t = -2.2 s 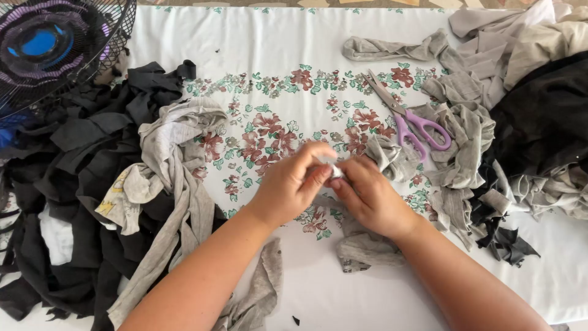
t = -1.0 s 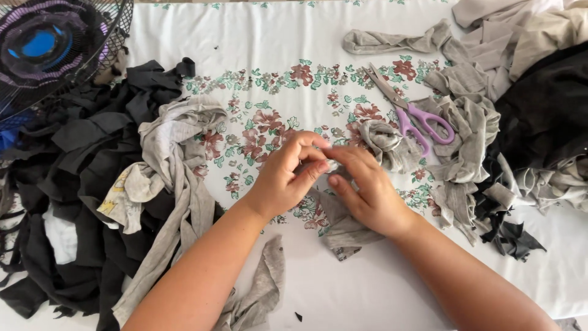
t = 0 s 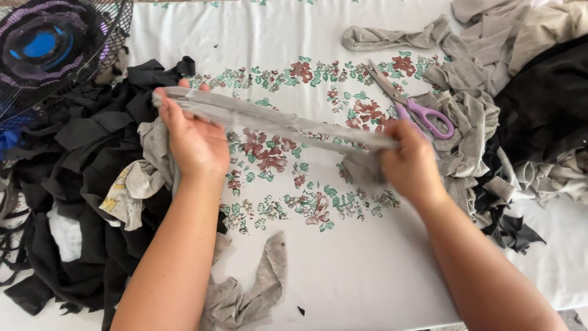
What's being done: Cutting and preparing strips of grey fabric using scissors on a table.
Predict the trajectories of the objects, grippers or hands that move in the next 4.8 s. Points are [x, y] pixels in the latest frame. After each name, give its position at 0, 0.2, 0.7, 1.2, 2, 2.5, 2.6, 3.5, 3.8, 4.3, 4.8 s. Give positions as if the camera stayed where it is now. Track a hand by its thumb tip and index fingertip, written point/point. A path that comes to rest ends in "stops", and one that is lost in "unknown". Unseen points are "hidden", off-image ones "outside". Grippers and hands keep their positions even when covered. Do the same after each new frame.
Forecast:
purple-handled scissors: [407, 104] [407, 104] [407, 104] [397, 107] [370, 110] stops
long grey fabric strip: [299, 129] [295, 141] [236, 186] [238, 198] [248, 223] stops
grey fabric strip with wide end: hidden hidden hidden hidden [435, 120] [322, 172] [317, 181] [304, 142] [314, 143] [340, 133] [353, 144]
small grey fabric scrap: hidden hidden hidden hidden hidden hidden hidden [370, 192] [314, 265] stops
crumpled grey fabric piece: hidden hidden hidden hidden [460, 145] [429, 150] [424, 147] stops
left hand: [162, 102]/[165, 83] [173, 96]/[160, 85] [199, 95]/[193, 86] [238, 106]/[205, 102] [297, 142]/[288, 128] [307, 165]/[327, 157] [312, 169]/[318, 157] [278, 127]/[286, 100] [281, 129]/[292, 107] [283, 130]/[296, 114] [289, 138]/[300, 115]
right hand: [388, 145]/[384, 136] [407, 134]/[409, 117] [296, 298]/[257, 249] [385, 139]/[400, 111] [388, 140]/[376, 126] [338, 194]/[325, 187] [330, 197]/[319, 192] [380, 169]/[378, 141] [368, 149]/[373, 120] [430, 121]/[428, 122] [380, 145]/[394, 106]

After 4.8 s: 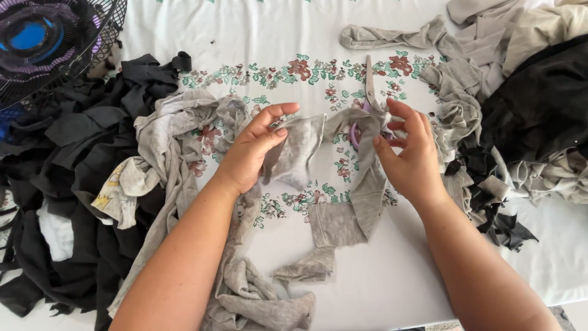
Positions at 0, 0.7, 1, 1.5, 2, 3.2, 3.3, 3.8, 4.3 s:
grey fabric strip with wide end: [349, 138] [329, 138] [329, 138] [309, 153] [314, 145] [343, 192] [343, 192] [324, 168] [325, 165]
small grey fabric scrap: [308, 265] [310, 251] [346, 181] [361, 175] [356, 236] hidden hidden hidden hidden
left hand: [285, 132]/[296, 109] [297, 130]/[276, 94] [337, 192]/[341, 152] [310, 147]/[312, 140] [294, 138]/[292, 128] [339, 208]/[332, 201] [342, 195]/[332, 189] [307, 145]/[307, 155] [313, 140]/[297, 116]
right hand: [376, 139]/[390, 101] [329, 226]/[325, 216] [353, 151]/[360, 145] [368, 137]/[376, 131] [352, 165]/[353, 154] [365, 141]/[372, 127] [367, 144]/[373, 136] [344, 172]/[335, 148] [349, 165]/[344, 164]

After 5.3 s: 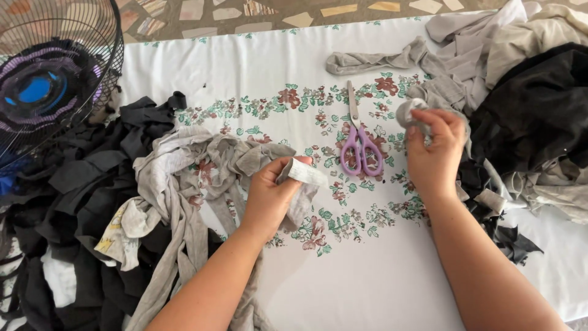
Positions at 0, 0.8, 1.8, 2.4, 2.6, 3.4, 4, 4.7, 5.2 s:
purple-handled scissors: [356, 131] [356, 131] [356, 131] [357, 138] [356, 147] [300, 190] [312, 193] stops
grey fabric strip with wide end: [299, 179] [314, 184] [319, 196] [296, 177] [285, 164] [268, 166] [272, 176] stops
crumpled grey fabric piece: [418, 118] [390, 147] stops
left hand: [305, 173]/[310, 162] [316, 179]/[309, 175] [328, 199]/[333, 191] [307, 176]/[309, 163] [292, 163]/[291, 148] [256, 139]/[245, 115] [271, 154]/[259, 121] [281, 157]/[265, 119] [265, 147]/[249, 116]
right hand: [406, 131]/[415, 116] [340, 177]/[332, 184] [341, 179]/[333, 171] [361, 175]/[387, 166] [371, 179]/[383, 167] [314, 229]/[315, 224] [321, 225]/[329, 228] [325, 217]/[326, 224] [325, 218]/[330, 224]

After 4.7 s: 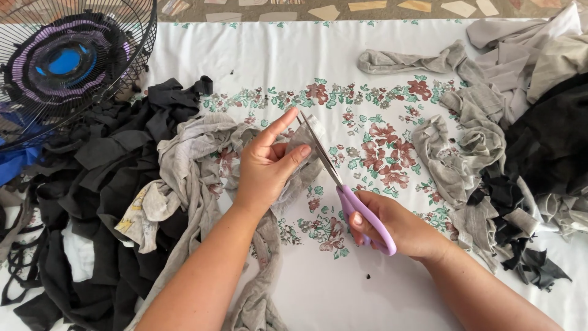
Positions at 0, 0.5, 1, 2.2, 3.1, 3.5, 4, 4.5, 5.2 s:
purple-handled scissors: [342, 188] [341, 187] [343, 189] [351, 177] [337, 190] [338, 187] [337, 186] [339, 187] [345, 180]
grey fabric strip with wide end: [303, 167] [301, 171] [299, 170] [303, 166] [296, 158] [299, 165] stops
left hand: [308, 152]/[295, 111] [293, 140]/[278, 107] [293, 136]/[280, 110] [295, 141]/[296, 140] [302, 143]/[278, 102] [306, 145]/[283, 101] [300, 141]/[287, 107] [306, 149]/[290, 105] [295, 141]/[279, 111]
right hand: [350, 216]/[349, 223] [349, 218]/[352, 224] [350, 218]/[356, 224] [354, 203]/[352, 212] [335, 223]/[358, 221] [335, 220]/[360, 221] [337, 220]/[357, 221] [338, 219]/[359, 221] [347, 212]/[351, 214]

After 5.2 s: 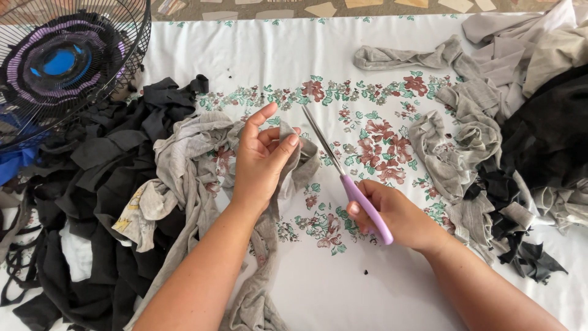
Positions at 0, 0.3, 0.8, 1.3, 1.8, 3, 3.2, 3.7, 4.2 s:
purple-handled scissors: [345, 177] [352, 176] [352, 178] [348, 183] [376, 146] [356, 141] stops
grey fabric strip with wide end: [300, 161] [303, 160] [305, 163] [305, 166] [309, 157] [329, 152] [393, 174] [348, 170] [340, 177]
left hand: [294, 138]/[277, 108] [292, 134]/[289, 114] [301, 142]/[290, 127] [304, 144]/[286, 121] [310, 148]/[305, 132] [422, 164]/[443, 135] [376, 184]/[387, 156] [303, 158]/[306, 155] [328, 171]/[314, 150]
right hand: [346, 209]/[351, 211] [357, 209]/[370, 208] [358, 209]/[368, 210] [355, 214]/[364, 216] [371, 175]/[391, 179] [391, 171]/[384, 157] [467, 122]/[459, 132] [388, 157]/[385, 144] [372, 210]/[368, 182]

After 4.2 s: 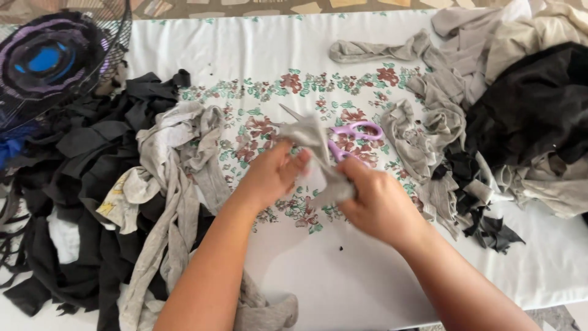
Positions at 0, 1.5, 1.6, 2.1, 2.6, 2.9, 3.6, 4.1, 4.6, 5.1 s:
grey fabric strip with wide end: [320, 161] [317, 181] [311, 187] [325, 208] [331, 206] [330, 196] [322, 178] [334, 192] [332, 191] [328, 194]
left hand: [309, 156]/[297, 138] [309, 156]/[309, 146] [288, 139]/[289, 123] [304, 149]/[295, 131] [314, 151]/[308, 148] [315, 153]/[307, 155] [284, 145]/[281, 143] [347, 180]/[337, 144] [328, 161]/[335, 163] [321, 158]/[330, 156]
right hand: [348, 190]/[345, 164] [325, 195]/[326, 189] [327, 195]/[328, 193] [322, 192]/[336, 174] [366, 152]/[364, 150] [340, 174]/[339, 173] [391, 137]/[386, 140] [355, 165]/[349, 146] [378, 145]/[367, 137] [345, 176]/[352, 167]

